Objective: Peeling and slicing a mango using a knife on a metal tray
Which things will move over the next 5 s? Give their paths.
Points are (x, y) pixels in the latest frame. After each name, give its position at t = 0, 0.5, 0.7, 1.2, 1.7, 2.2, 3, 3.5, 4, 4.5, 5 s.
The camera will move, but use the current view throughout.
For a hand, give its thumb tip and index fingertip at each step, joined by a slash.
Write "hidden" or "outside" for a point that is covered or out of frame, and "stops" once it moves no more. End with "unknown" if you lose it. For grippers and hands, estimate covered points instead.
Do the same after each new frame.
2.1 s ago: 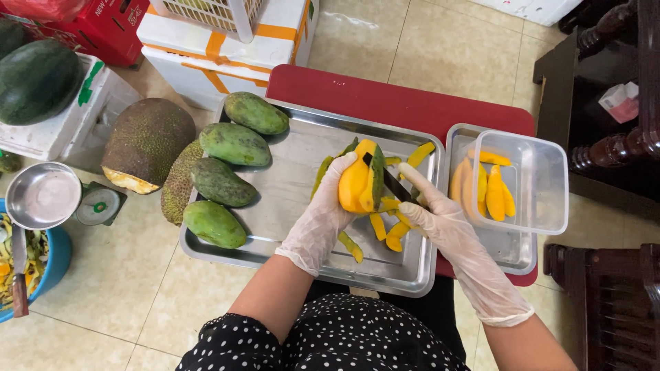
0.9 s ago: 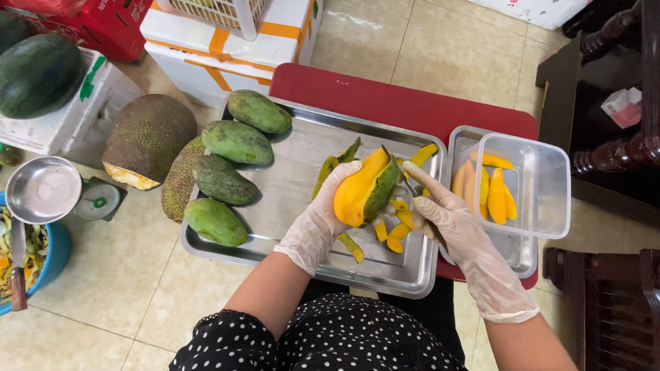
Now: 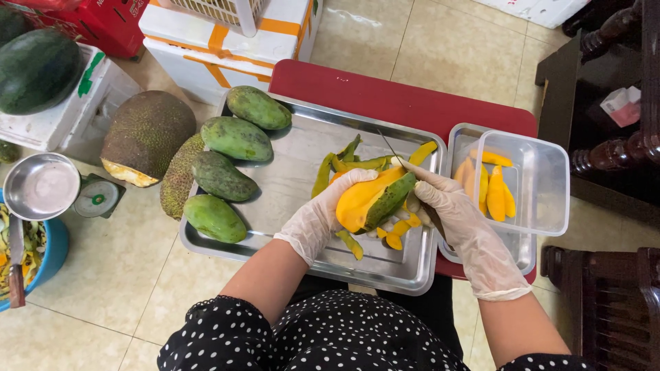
partly peeled yellow mango: (370, 200) (345, 168) (343, 162) (345, 149) (350, 145) (358, 146) (374, 160) (373, 160) (375, 160) (374, 169) (375, 174)
black-bladed knife with wooden handle: (417, 188) (437, 186) (434, 189) (444, 182) (412, 212) (412, 200) (413, 184) (417, 177) (418, 171) stops
left hand: (378, 173)/(400, 194) (340, 140)/(371, 150) (335, 139)/(353, 145) (326, 122)/(351, 131) (338, 120)/(357, 128) (348, 121)/(370, 131) (363, 122)/(372, 130) (368, 128)/(371, 125) (376, 132)/(374, 116) (373, 143)/(376, 136) (372, 153)/(378, 143)
right hand: (416, 183)/(405, 164) (432, 183)/(427, 162) (423, 194)/(424, 163) (436, 186)/(449, 154) (394, 222)/(406, 165) (398, 211)/(412, 157) (390, 186)/(397, 146) (389, 178)/(397, 140) (396, 172)/(403, 136) (401, 169)/(407, 133) (398, 169)/(404, 128)

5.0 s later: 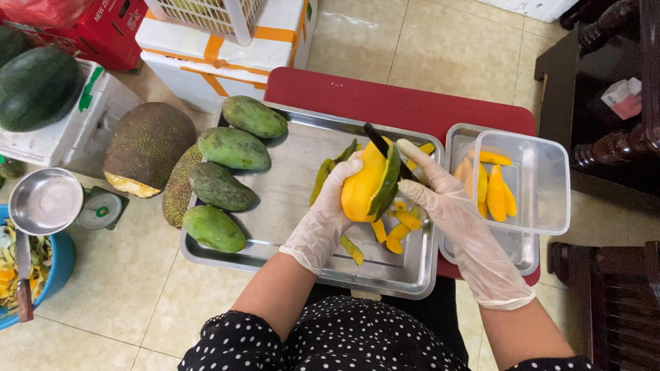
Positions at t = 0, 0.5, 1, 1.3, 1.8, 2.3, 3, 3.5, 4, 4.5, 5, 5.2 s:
partly peeled yellow mango: (368, 182) (365, 191) (360, 196) (372, 213) (360, 185) (354, 170) (356, 165) (365, 171) (370, 179) (367, 177) (372, 180) (361, 170)
black-bladed knife with wooden handle: (414, 176) (418, 188) (417, 194) (415, 192) (436, 181) (406, 233) (414, 221) (412, 212) (407, 198) (414, 197) (410, 186) (414, 193)
left hand: (365, 161)/(371, 151) (363, 172)/(385, 163) (357, 182)/(395, 181) (359, 185)/(404, 182) (350, 166)/(365, 146) (344, 147)/(360, 147) (346, 141)/(360, 152) (358, 143)/(367, 153) (366, 150)/(366, 141) (364, 154)/(363, 136) (373, 152)/(368, 136) (358, 149)/(357, 127)
right hand: (389, 177)/(395, 136) (395, 192)/(399, 147) (411, 201)/(406, 159) (408, 197)/(397, 159) (428, 179)/(427, 151) (389, 245)/(393, 189) (399, 232)/(407, 181) (393, 219)/(402, 168) (386, 204)/(396, 160) (397, 203)/(407, 160) (391, 186)/(400, 151) (399, 196)/(407, 160)

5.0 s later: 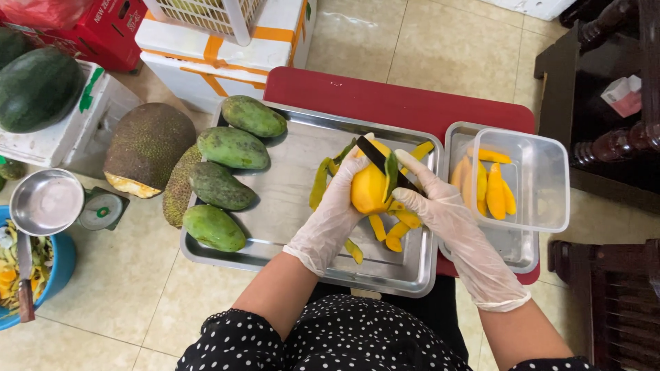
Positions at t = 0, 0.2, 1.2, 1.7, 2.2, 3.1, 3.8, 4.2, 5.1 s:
partly peeled yellow mango: (372, 179) (361, 169) (356, 177) (367, 196) (351, 188) (349, 173) (360, 175) (359, 178) (367, 184)
black-bladed knife with wooden handle: (410, 185) (414, 193) (413, 196) (410, 182) (449, 170) (403, 231) (405, 214) (411, 211) (408, 197)
left hand: (373, 151)/(368, 135) (358, 148)/(357, 127) (351, 149)/(370, 135) (363, 174)/(387, 172) (344, 171)/(362, 163) (337, 150)/(366, 157) (351, 151)/(368, 159) (353, 152)/(365, 162) (362, 147)/(372, 154)
right hand: (391, 185)/(400, 150) (399, 195)/(407, 160) (404, 195)/(406, 163) (393, 185)/(392, 149) (442, 175)/(445, 146) (384, 243)/(392, 187) (388, 226)/(400, 172) (392, 221)/(404, 166) (390, 202)/(404, 157)

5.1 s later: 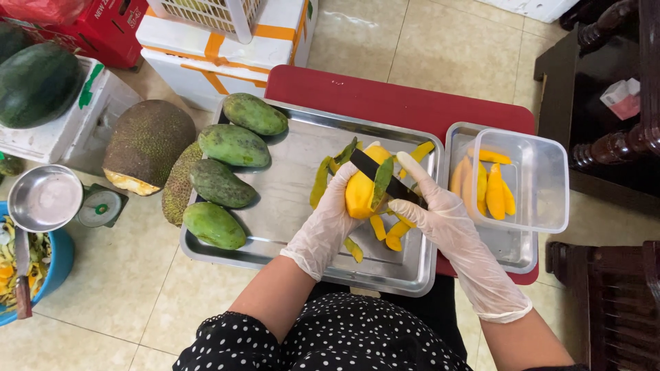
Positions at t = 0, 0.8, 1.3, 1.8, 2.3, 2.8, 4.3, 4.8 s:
partly peeled yellow mango: (368, 182) (356, 178) (361, 191) (350, 182) (353, 163) (354, 160) (351, 155) (356, 156)
black-bladed knife with wooden handle: (409, 196) (414, 201) (438, 169) (444, 177) (405, 234) (410, 225) (405, 233) (405, 224)
left hand: (363, 145)/(374, 153) (349, 145)/(372, 157) (355, 168)/(378, 169) (336, 160)/(377, 169) (338, 139)/(362, 148) (342, 136)/(336, 132) (337, 129)/(368, 136) (342, 133)/(377, 138)
right hand: (391, 201)/(405, 156) (398, 205)/(408, 164) (427, 173)/(440, 140) (432, 187)/(452, 141) (391, 246)/(397, 188) (401, 239)/(410, 185) (390, 242)/(398, 188) (390, 232)/(401, 175)

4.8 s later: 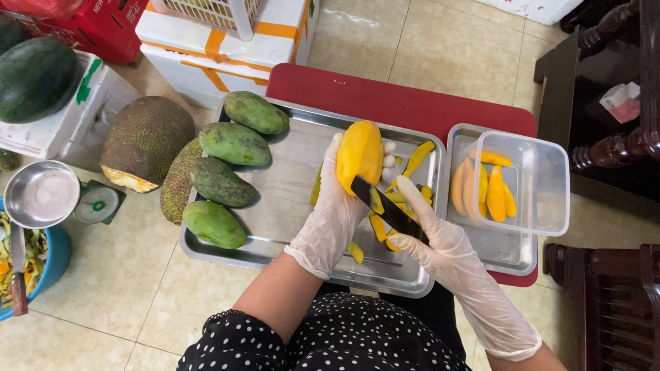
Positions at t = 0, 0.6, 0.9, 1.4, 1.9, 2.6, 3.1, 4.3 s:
partly peeled yellow mango: (360, 158) (365, 165) (373, 182) (354, 172) (340, 163) (353, 175) (339, 163) (347, 167)
black-bladed knife with wooden handle: (408, 227) (408, 209) (420, 189) (417, 245) (426, 241) (427, 237) (412, 263) (431, 244)
left hand: (346, 133)/(382, 140) (343, 140)/(388, 151) (358, 153)/(378, 161) (336, 152)/(373, 158) (322, 142)/(358, 145) (337, 152)/(363, 157) (320, 147)/(355, 143) (324, 152)/(365, 149)
right hand: (394, 234)/(405, 177) (392, 226)/(411, 167) (403, 205)/(432, 147) (406, 244)/(396, 195) (418, 249)/(423, 197) (415, 248)/(431, 189) (410, 257)/(396, 220) (432, 235)/(425, 200)

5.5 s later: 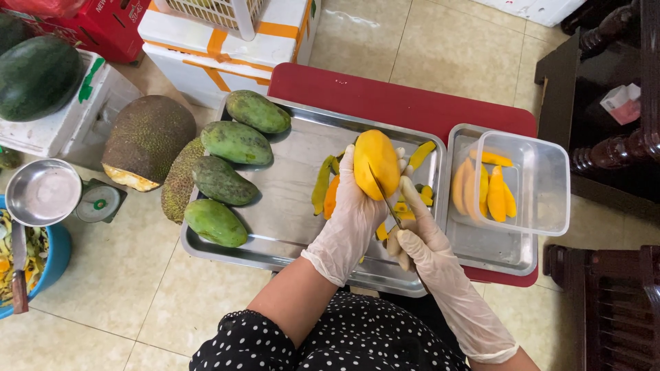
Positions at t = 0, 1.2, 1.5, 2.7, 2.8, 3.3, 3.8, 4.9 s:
partly peeled yellow mango: (376, 165) (387, 170) (392, 177) (380, 193) (383, 195) (382, 220) (373, 212) (349, 223)
black-bladed knife with wooden handle: (403, 235) (409, 222) (406, 219) (420, 216) (419, 212) (442, 186) (445, 209) (437, 242)
left hand: (356, 145)/(392, 147) (383, 127)/(399, 121) (384, 129)/(401, 125) (377, 148)/(401, 146) (381, 153)/(403, 153) (389, 177)/(421, 180) (386, 171)/(409, 159) (347, 187)/(399, 186)
right hand: (401, 232)/(408, 183) (399, 234)/(411, 172) (393, 230)/(414, 164) (408, 231)/(428, 164) (410, 228)/(427, 162) (423, 199)/(454, 138) (430, 218)/(455, 151) (437, 229)/(418, 225)

